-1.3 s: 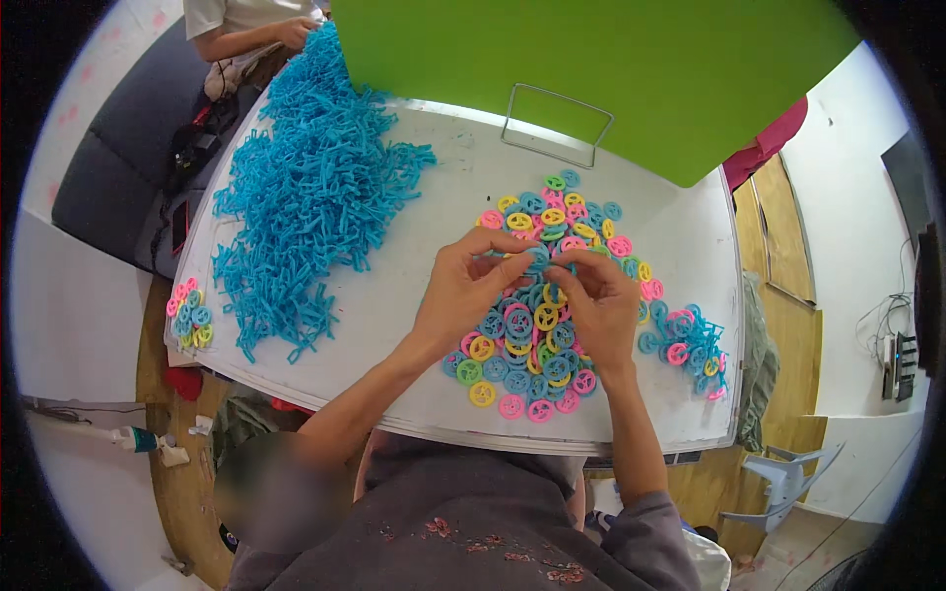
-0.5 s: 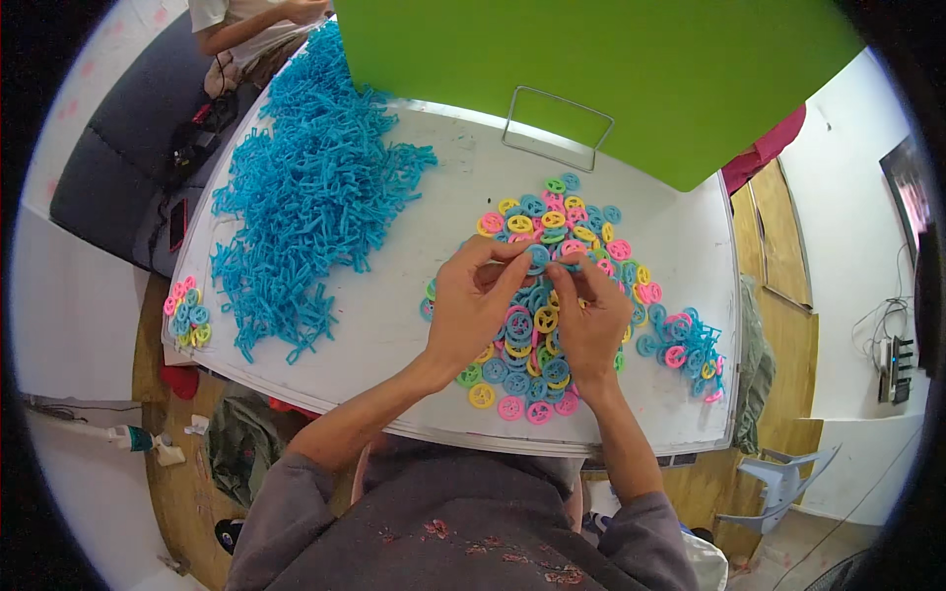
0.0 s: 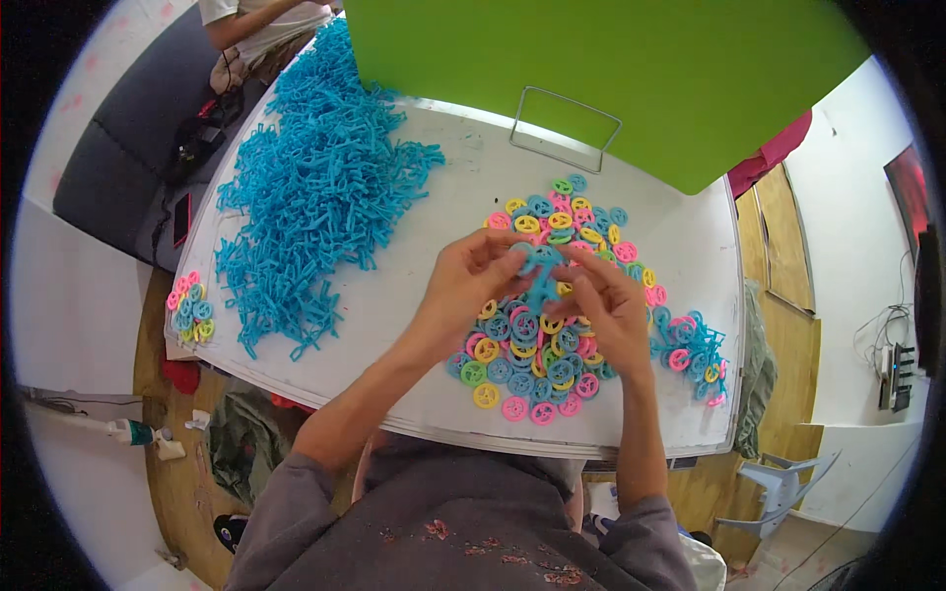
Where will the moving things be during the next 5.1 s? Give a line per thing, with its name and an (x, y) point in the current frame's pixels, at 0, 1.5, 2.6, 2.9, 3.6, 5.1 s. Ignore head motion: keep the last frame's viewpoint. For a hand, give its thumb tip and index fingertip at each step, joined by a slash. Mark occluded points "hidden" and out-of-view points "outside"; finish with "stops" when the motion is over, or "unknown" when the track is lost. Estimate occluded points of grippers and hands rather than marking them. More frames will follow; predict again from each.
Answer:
blue plastic toy frame: (542, 276) (578, 269) (554, 274) (557, 275) (555, 272) hidden
blue plastic wheel: hidden (513, 239) (536, 266) (535, 275) (534, 271) hidden
left hand: (526, 258)/(532, 248) (513, 248)/(507, 236) (519, 266)/(525, 257) (522, 268)/(527, 263) (518, 261)/(523, 250) (479, 214)/(485, 217)
right hand: (564, 288)/(564, 255) (572, 277)/(576, 254) (557, 286)/(562, 267) (557, 286)/(557, 269) (559, 283)/(563, 265) (597, 292)/(603, 256)

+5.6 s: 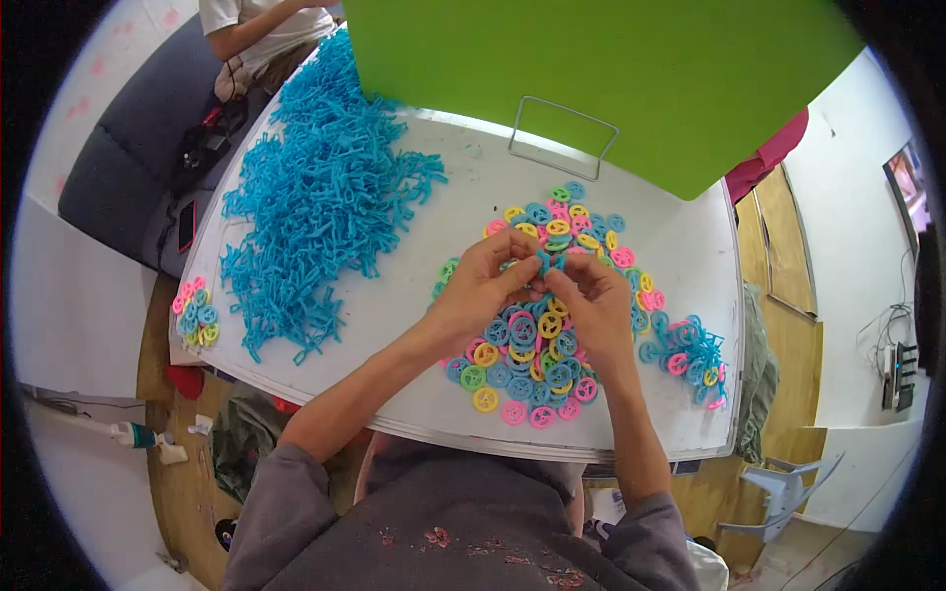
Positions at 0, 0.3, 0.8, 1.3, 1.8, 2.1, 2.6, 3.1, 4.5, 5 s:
blue plastic toy frame: (548, 264) (575, 264) (559, 286) (545, 291) (548, 290) (551, 281) (540, 288) (546, 289) (553, 282) (582, 279)
left hand: (530, 253)/(543, 241) (471, 248)/(465, 245) (512, 264)/(515, 259) (504, 270)/(507, 266) (511, 279)/(509, 275) (510, 276)/(510, 270) (507, 272)/(510, 270) (512, 275)/(516, 274) (517, 279)/(523, 265) (492, 264)/(500, 248)
right hand: (552, 277)/(554, 255) (570, 269)/(573, 256) (558, 293)/(551, 277) (553, 303)/(544, 287) (548, 302)/(544, 289) (545, 291)/(545, 279) (550, 297)/(550, 280) (544, 296)/(547, 283) (555, 290)/(561, 276) (578, 294)/(573, 272)

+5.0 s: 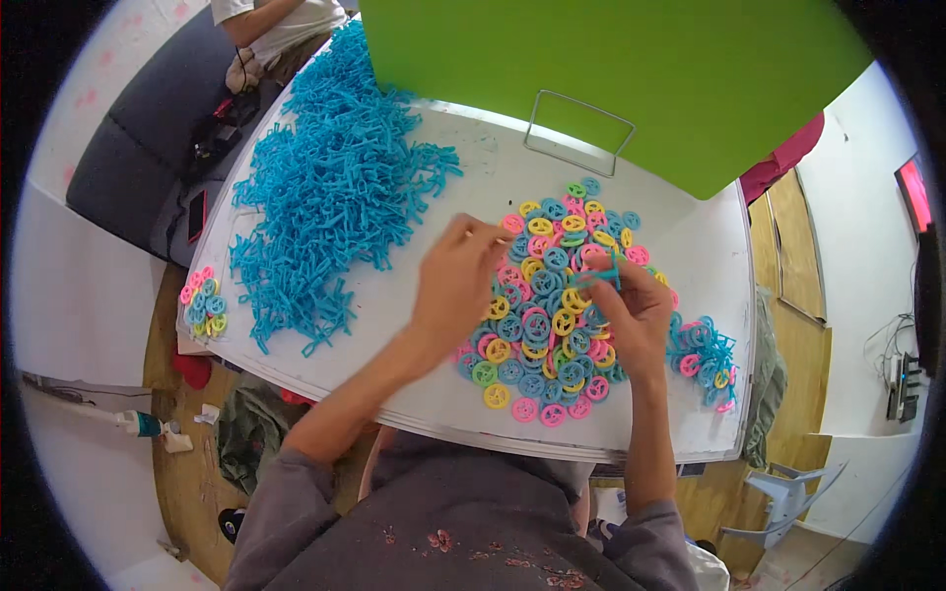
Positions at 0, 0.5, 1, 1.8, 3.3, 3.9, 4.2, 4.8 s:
blue plastic toy frame: (597, 276) (603, 269) (576, 277) (565, 272) hidden hidden hidden hidden
blue plastic wheel: hidden (486, 278) (543, 272) (549, 261) hidden hidden hidden hidden
blue plastic toy frame: hidden hidden hidden hidden hidden (474, 205) (562, 262) (583, 274)
left hand: (506, 258)/(514, 243) (497, 283)/(496, 259) (538, 266)/(538, 258) (535, 257)/(540, 241) (417, 210)/(417, 198) (441, 178)/(459, 179) (519, 244)/(537, 232) (464, 271)/(460, 253)
right hand: (593, 291)/(588, 269) (596, 269)/(592, 255) (568, 289)/(580, 256) (569, 279)/(572, 266) (727, 331)/(726, 326) (639, 296)/(643, 266) (555, 279)/(553, 261) (558, 282)/(563, 265)

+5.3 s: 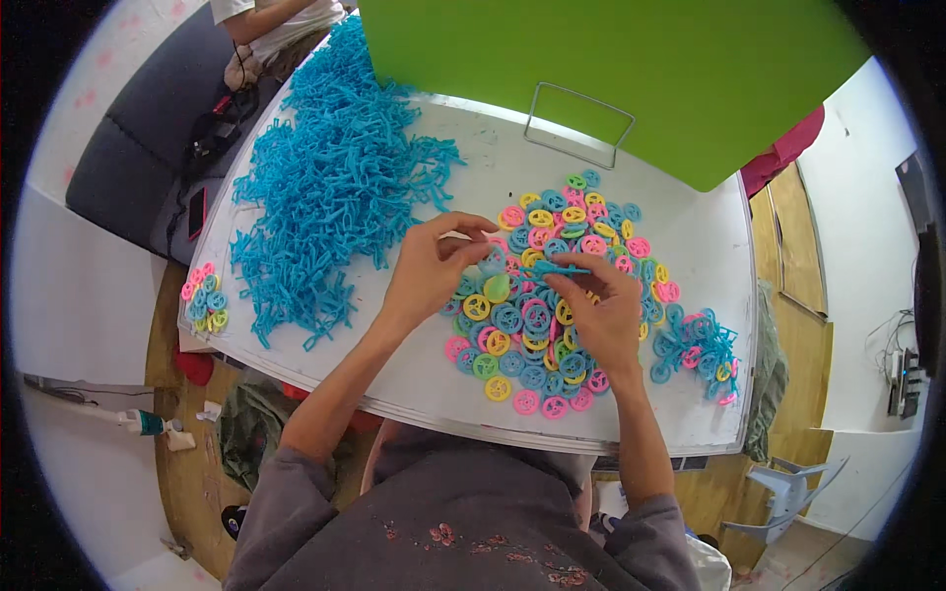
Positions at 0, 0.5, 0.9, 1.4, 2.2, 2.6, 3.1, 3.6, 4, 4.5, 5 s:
blue plastic toy frame: (554, 270) (549, 276) (552, 278) (551, 279) (564, 272) (561, 294) (576, 264) (564, 270) (558, 281) (565, 278) (560, 268)
green plastic wheel: (497, 288) (516, 442) hidden hidden hidden hidden hidden hidden hidden hidden hidden
blue plastic wheel: hidden (511, 265) (507, 268) (526, 274) (539, 266) (535, 291) hidden hidden hidden hidden hidden
blue plastic wheel: hidden hidden hidden hidden hidden hidden (463, 285) (511, 269) (522, 275) (530, 271) (546, 262)
left hand: (486, 251)/(492, 235) (499, 258)/(513, 243) (504, 265)/(509, 254) (516, 270)/(519, 263) (525, 259)/(528, 244) (534, 280)/(545, 275) (460, 276)/(459, 258) (504, 267)/(504, 253) (521, 272)/(520, 261) (535, 271)/(530, 260) (534, 262)/(539, 239)
right hand: (555, 282)/(558, 267) (551, 284)/(551, 272) (554, 287)/(552, 274) (557, 292)/(553, 279) (568, 275)/(572, 267) (574, 291)/(569, 256) (579, 269)/(573, 258) (552, 284)/(558, 266) (544, 290)/(555, 281) (549, 289)/(561, 272) (564, 278)/(568, 264)

